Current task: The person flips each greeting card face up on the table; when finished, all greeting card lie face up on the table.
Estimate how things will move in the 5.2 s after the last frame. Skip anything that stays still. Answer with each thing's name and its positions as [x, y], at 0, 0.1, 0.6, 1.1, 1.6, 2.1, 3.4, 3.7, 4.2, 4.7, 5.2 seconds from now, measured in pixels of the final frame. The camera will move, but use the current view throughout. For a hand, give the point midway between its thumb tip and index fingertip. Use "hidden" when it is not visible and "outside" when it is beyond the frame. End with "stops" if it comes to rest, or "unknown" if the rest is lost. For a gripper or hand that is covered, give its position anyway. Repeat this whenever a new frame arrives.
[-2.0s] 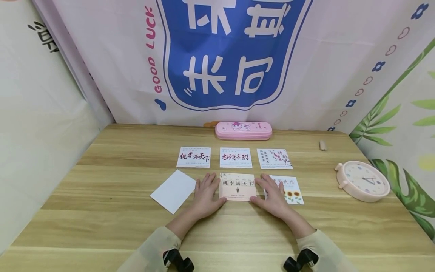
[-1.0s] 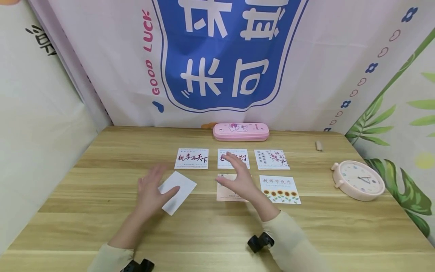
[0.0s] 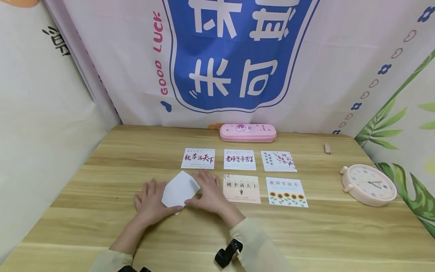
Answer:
left hand: [168, 194] [167, 194] [162, 193] [156, 188] stops

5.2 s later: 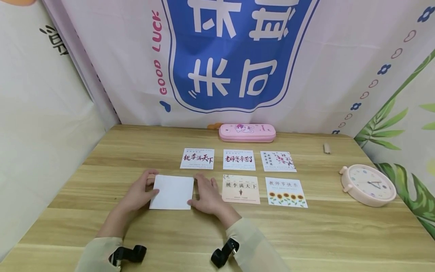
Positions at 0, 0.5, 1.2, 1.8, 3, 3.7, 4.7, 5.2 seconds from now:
white greeting card with red calligraphy: [172, 192] [175, 185] [174, 178] [178, 177] [187, 180] [190, 185] stops
left hand: [153, 181] [155, 183] [152, 177] [155, 176] [168, 184] [171, 189] stops
right hand: [185, 187] [187, 178] [188, 177] [190, 175] [195, 183] [198, 189] stops

